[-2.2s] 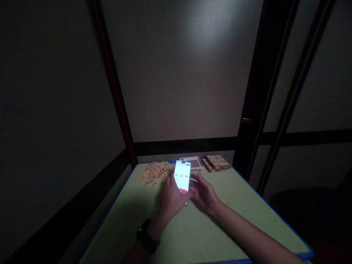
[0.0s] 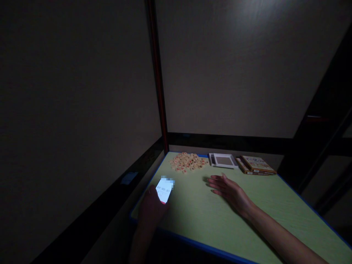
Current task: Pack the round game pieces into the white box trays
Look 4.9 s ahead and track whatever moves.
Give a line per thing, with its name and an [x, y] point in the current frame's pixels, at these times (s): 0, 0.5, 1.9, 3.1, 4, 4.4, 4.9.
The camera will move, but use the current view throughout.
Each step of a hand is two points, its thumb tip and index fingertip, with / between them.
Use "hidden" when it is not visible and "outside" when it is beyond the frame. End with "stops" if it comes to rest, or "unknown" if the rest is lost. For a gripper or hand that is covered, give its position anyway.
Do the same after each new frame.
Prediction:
smartphone with lit screen: [164, 190] [163, 192] [158, 199] stops
round wooden game piece: hidden hidden hidden [211, 169] [208, 175] [206, 174] hidden
left hand: [164, 202]/[157, 192] [164, 199]/[155, 198] [186, 171]/[189, 171] [192, 164]/[192, 163] [200, 176]/[198, 174] [197, 174]/[195, 173] [207, 181]/[208, 179]
right hand: [220, 174]/[212, 177] [220, 177]/[211, 179] [197, 167]/[196, 168] [207, 171]/[207, 167] [208, 177]/[205, 174] [206, 176]/[203, 175] [202, 164]/[200, 166]

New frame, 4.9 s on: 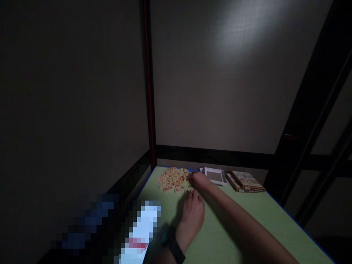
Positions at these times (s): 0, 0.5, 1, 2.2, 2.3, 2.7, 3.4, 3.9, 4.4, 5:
round wooden game piece: hidden [191, 178] [203, 191] hidden hidden hidden hidden hidden hidden hidden
left hand: [199, 203]/[199, 199] [199, 203]/[196, 199] [198, 202]/[193, 198] [189, 200]/[190, 194] [190, 200]/[190, 193] [191, 202]/[191, 196] stops
right hand: [192, 181]/[190, 183] [192, 176]/[188, 177] [202, 196]/[201, 191] [184, 182]/[182, 185] [183, 182]/[182, 185] [183, 183]/[179, 185] [199, 194]/[197, 191] [196, 191]/[191, 187] [185, 180]/[181, 183] [178, 180]/[175, 179]

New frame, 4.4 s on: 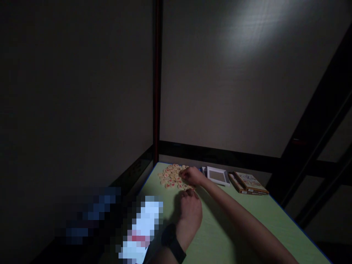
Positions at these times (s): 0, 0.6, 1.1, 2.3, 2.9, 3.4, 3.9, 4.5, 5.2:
round wooden game piece: hidden hidden [198, 179] [198, 188] [191, 198] [192, 197] stops
round wooden game piece: hidden hidden hidden hidden hidden hidden hidden [183, 176] [198, 190]
left hand: [194, 201]/[192, 195] [193, 201]/[192, 196] [193, 200]/[192, 194] [196, 200]/[195, 191] [229, 222]/[225, 218] [235, 234]/[232, 230] [239, 242]/[236, 243] [227, 226]/[226, 223] [166, 179]/[170, 178]
right hand: [188, 178]/[184, 181] [181, 177]/[177, 176] [196, 182]/[193, 179] [198, 189]/[196, 187] [193, 199]/[192, 196] [190, 200]/[190, 197] unknown

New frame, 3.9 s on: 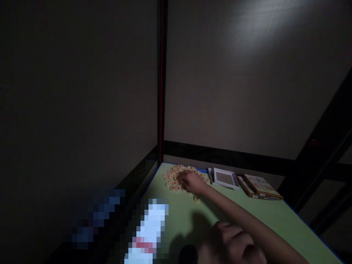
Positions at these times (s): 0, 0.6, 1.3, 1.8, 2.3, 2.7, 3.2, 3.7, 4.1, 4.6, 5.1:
round wooden game piece: hidden [189, 178] [205, 194] [204, 195] [202, 195] [200, 194] [199, 200] hidden hidden hidden hidden
round wooden game piece: hidden hidden hidden hidden [169, 181] [187, 194] [187, 193] hidden hidden hidden hidden
left hand: [252, 254]/[250, 256] [239, 237]/[237, 233] [170, 181]/[174, 179] [171, 180]/[174, 182] [171, 184]/[172, 181] [187, 202]/[186, 196] [186, 199]/[185, 192] [165, 188]/[167, 183] [166, 186]/[168, 186] [179, 193]/[182, 192] [179, 193]/[180, 192]

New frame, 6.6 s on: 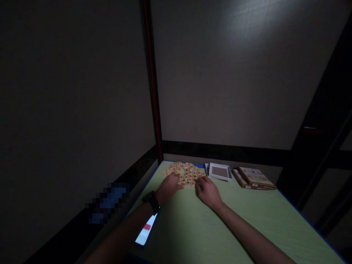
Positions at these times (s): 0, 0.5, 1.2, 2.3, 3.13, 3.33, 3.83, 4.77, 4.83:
left hand: [182, 187]/[179, 181] [179, 188]/[178, 184] [180, 187]/[179, 184] [183, 185]/[181, 181] [170, 182]/[172, 183] [170, 181]/[172, 184] [162, 175]/[165, 179] [163, 176]/[168, 176] [164, 177]/[168, 176]
right hand: [198, 184]/[195, 183] [196, 186]/[193, 184] [195, 186]/[191, 184] [194, 185]/[193, 185] [197, 186]/[193, 185] [197, 187]/[193, 185] [195, 187]/[193, 188] [195, 191]/[193, 194] [194, 191]/[193, 194]

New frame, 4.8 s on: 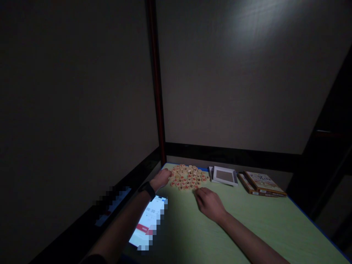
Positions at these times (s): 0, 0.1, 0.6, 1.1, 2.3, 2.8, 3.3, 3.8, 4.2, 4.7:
left hand: [166, 179]/[170, 179] [167, 180]/[170, 179] [171, 180]/[172, 177] [173, 177]/[173, 179] [172, 175]/[171, 179] [171, 175]/[171, 178] [169, 180]/[170, 181] [167, 178]/[169, 179] [166, 179]/[170, 181] [166, 187]/[170, 181]

